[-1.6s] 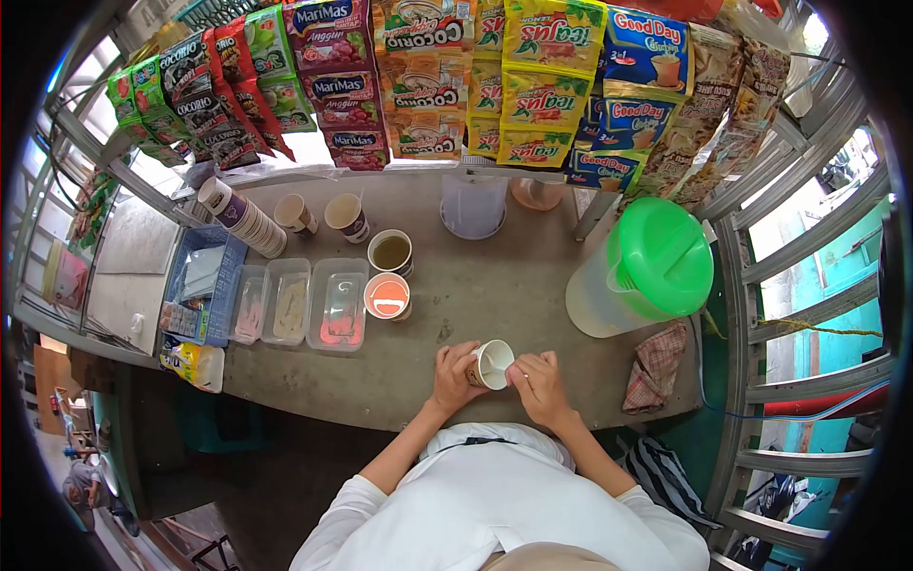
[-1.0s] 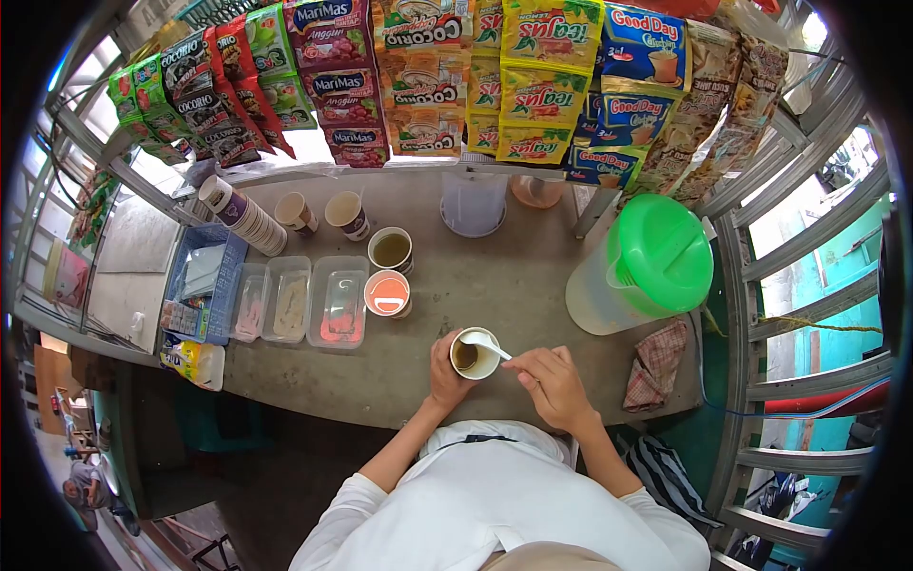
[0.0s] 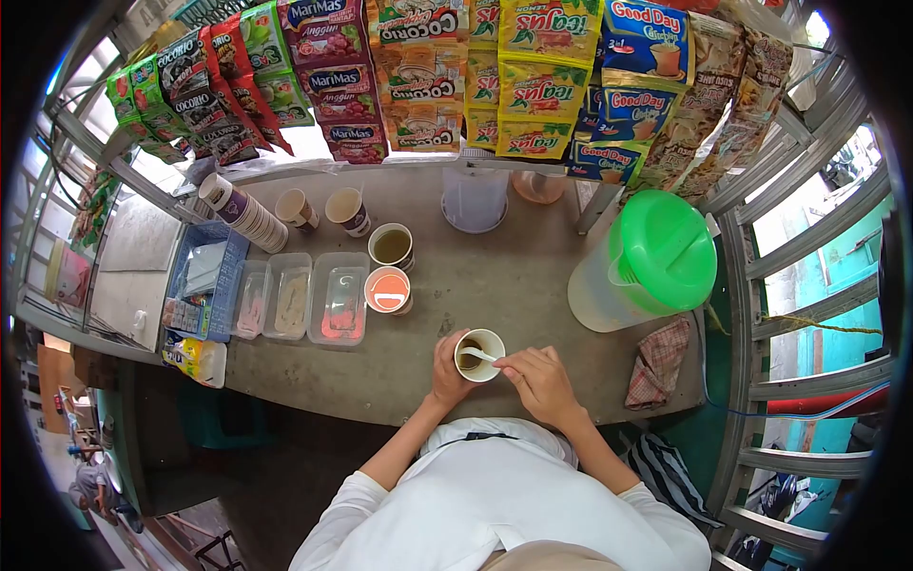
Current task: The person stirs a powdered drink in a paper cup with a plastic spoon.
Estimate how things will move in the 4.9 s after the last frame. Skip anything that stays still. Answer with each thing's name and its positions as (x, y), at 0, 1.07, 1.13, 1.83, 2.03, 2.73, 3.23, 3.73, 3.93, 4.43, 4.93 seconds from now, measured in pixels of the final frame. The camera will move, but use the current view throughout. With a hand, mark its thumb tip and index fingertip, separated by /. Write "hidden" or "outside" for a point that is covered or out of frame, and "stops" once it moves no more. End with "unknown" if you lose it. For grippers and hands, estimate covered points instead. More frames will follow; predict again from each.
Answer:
white plastic spoon: (482, 355) (483, 351) (483, 351) (483, 354) (483, 354) (483, 356) (487, 351) (496, 355) (497, 356) (500, 360) (500, 364)
left hand: (491, 367)/(462, 337) (490, 366)/(460, 336) (490, 366)/(460, 337) (491, 368)/(461, 337) (492, 368)/(462, 337) (492, 368)/(462, 337) (493, 369)/(464, 339) (494, 374)/(478, 340) stops

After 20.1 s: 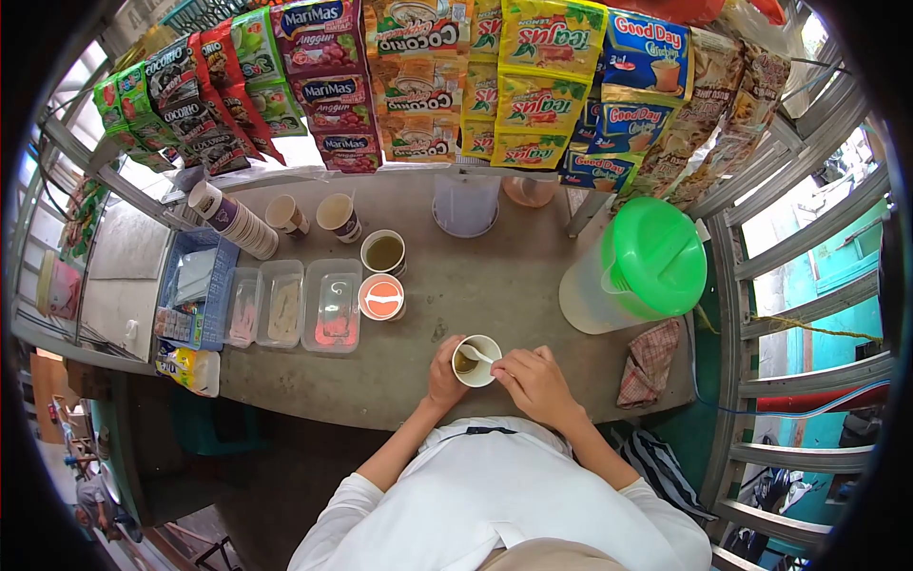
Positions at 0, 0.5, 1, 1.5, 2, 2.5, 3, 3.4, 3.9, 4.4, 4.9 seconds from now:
white plastic spoon: (479, 357) (487, 361) (486, 366) (491, 367) (492, 368) (491, 367) (492, 365) (493, 366) (493, 368) stops
right hand: (497, 376)/(498, 374) (498, 374)/(502, 375) (503, 370)/(508, 375) (507, 370)/(512, 375) (509, 371)/(514, 376) (506, 372)/(512, 376) (506, 372)/(511, 376) (506, 370)/(512, 375) (506, 375)/(511, 378) stops

